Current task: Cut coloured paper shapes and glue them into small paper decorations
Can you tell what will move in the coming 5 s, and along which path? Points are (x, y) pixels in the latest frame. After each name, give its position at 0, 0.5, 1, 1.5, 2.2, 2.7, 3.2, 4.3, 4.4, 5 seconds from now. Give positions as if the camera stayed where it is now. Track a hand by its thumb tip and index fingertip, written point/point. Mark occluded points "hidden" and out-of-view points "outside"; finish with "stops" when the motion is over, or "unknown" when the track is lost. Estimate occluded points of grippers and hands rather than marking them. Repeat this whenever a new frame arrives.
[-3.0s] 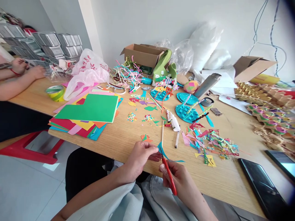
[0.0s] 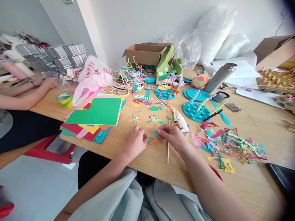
small blue paper piece: (156, 133) (154, 133) (153, 134) (154, 136) (153, 141) (153, 142) (149, 135) (152, 134) stops
orange and green paper fish: (152, 141) (152, 142) (150, 142) (149, 138) (148, 138) (148, 139) (145, 133) stops
left hand: (147, 139)/(146, 138) (149, 145)/(149, 145) (148, 143)/(149, 138) (148, 138)/(147, 138) (152, 140)/(149, 136) (153, 141)/(150, 136) (149, 134)/(146, 130) (151, 132)/(151, 137) stops
right hand: (155, 130)/(158, 133) (155, 131)/(157, 133) (154, 132)/(156, 134) (153, 135)/(156, 137) (151, 139)/(156, 141) (150, 140)/(157, 142) (149, 137)/(152, 138) (151, 135)/(155, 139) stops

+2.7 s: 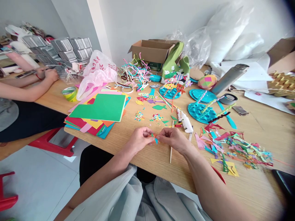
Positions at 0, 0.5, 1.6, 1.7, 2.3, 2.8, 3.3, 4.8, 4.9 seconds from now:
red-handled scissors: (219, 174) (219, 174) (219, 174) (219, 174) (219, 174) (219, 174) (219, 174) (216, 172) (196, 168)
small blue paper piece: (156, 140) (153, 133) (156, 132) (157, 132) (157, 133) (156, 133) (157, 133) (153, 129) (153, 129)
orange and green paper fish: (154, 137) (150, 131) (154, 131) (154, 131) (154, 131) (154, 132) (154, 132) (151, 127) (152, 127)
left hand: (157, 139)/(154, 134) (153, 132)/(149, 128) (156, 130)/(155, 135) (156, 131)/(155, 136) (155, 132)/(154, 137) (155, 132)/(153, 137) (158, 135)/(153, 138) (153, 130)/(153, 130) (153, 130)/(153, 130)
right hand: (154, 138)/(161, 141) (154, 135)/(156, 136) (156, 134)/(159, 137) (156, 134)/(159, 137) (156, 135)/(160, 138) (156, 135)/(159, 138) (156, 136)/(159, 139) (210, 177)/(207, 168) (199, 172)/(197, 164)

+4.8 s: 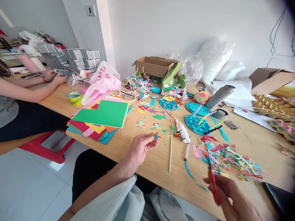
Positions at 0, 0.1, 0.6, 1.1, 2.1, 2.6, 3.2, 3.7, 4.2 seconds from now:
red-handled scissors: (213, 182) (195, 176) (166, 165) (164, 162) (168, 165) stops
small blue paper piece: (155, 136) (156, 136) (156, 138) (157, 139) (158, 141) stops
left hand: (155, 137)/(155, 138) (156, 137)/(155, 138) (158, 138)/(157, 139) (158, 139)/(159, 141) (159, 140)/(159, 144) stops
right hand: (208, 187)/(204, 178) (197, 181)/(195, 173) (161, 163)/(164, 165) (159, 164)/(165, 167) (160, 164)/(161, 167) (161, 163)/(160, 166) (161, 162)/(162, 168) stops

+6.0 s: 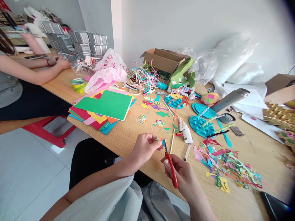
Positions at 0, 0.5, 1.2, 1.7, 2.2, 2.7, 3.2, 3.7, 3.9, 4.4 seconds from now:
red-handled scissors: (170, 164) (170, 164) (177, 166) (203, 175) (210, 177) stops
small blue paper piece: (164, 142) (164, 143) (164, 143) (161, 141) (164, 143) (164, 140) (164, 137) (165, 134) stops
orange and green paper fish: (159, 139) (160, 140) (161, 142) (159, 139) (162, 141) (160, 136) (161, 135) (163, 132) stops
left hand: (165, 142)/(163, 144) (166, 142)/(164, 146) (165, 143)/(163, 146) (161, 140)/(161, 141) (164, 143)/(162, 145) (164, 138)/(161, 140) (164, 131)/(163, 135) (164, 134)/(160, 135) (165, 133)/(162, 135) (164, 131)/(161, 135)
right hand: (161, 161)/(164, 168) (161, 162)/(167, 171) (170, 159)/(170, 168) (202, 172)/(204, 180) (184, 148)/(179, 147) (162, 136)/(164, 140) (164, 133)/(166, 139) (169, 128)/(167, 136) (169, 128)/(166, 136) (165, 129)/(165, 137)

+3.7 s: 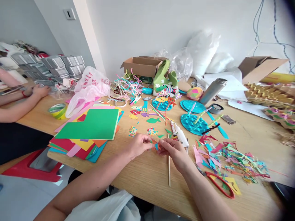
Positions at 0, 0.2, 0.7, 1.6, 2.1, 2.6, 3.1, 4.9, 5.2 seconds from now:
red-handled scissors: (218, 182) (218, 182) (218, 182) (218, 182) (218, 182) (218, 182) (218, 182) (202, 184) (198, 180)
small blue paper piece: (157, 146) (156, 145) (156, 145) (155, 145) (153, 142) (155, 142) (155, 143) (151, 142) (155, 150)
orange and green paper fish: (154, 145) (154, 145) (155, 145) (153, 143) (152, 140) (153, 140) (154, 141) (150, 141) (153, 149)
left hand: (156, 146)/(153, 149) (157, 145)/(154, 147) (156, 143)/(154, 147) (154, 144)/(154, 138) (152, 142)/(152, 135) (154, 142)/(152, 135) (155, 143)/(153, 135) (151, 143)/(151, 136) (154, 151)/(156, 142)
right hand: (158, 140)/(159, 147) (158, 140)/(159, 147) (156, 142)/(158, 149) (156, 141)/(157, 148) (155, 142)/(158, 150) (156, 145)/(156, 149) (157, 148)/(156, 149) (188, 175)/(188, 173) (158, 148)/(156, 143)

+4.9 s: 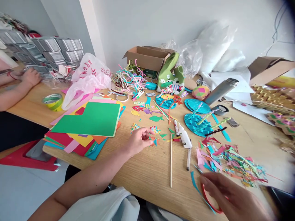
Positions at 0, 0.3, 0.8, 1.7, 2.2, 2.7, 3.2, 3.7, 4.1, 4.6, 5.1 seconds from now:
red-handled scissors: (208, 192) (222, 192) stops
small blue paper piece: (155, 142) (158, 151) (157, 159) (157, 159) (157, 159) (157, 159) (157, 159) (157, 159) (157, 159) (157, 159) hidden
orange and green paper fish: (153, 141) (157, 149) (154, 156) stops
white glue bottle: (184, 137) (184, 137) (184, 137) (184, 137) (182, 133) (200, 131) (176, 150) (167, 158) (174, 147) (180, 147) (177, 152)
left hand: (154, 143)/(154, 135) (158, 152)/(159, 142) (153, 148)/(156, 141) (151, 152)/(154, 157) (146, 167)/(155, 166) (148, 171)/(157, 162) (150, 173)/(157, 159) (150, 173)/(156, 160) (152, 174)/(156, 159) (161, 179)/(160, 161) (164, 181)/(161, 161)
right hand: (192, 179)/(191, 177) (162, 150)/(160, 143) (159, 154)/(157, 147) (174, 144)/(171, 145) (184, 135)/(188, 133) (199, 131)/(193, 129) (172, 151)/(168, 150) (163, 160)/(163, 160) (171, 149)/(165, 143) (179, 147)/(178, 138) (173, 152)/(174, 144)

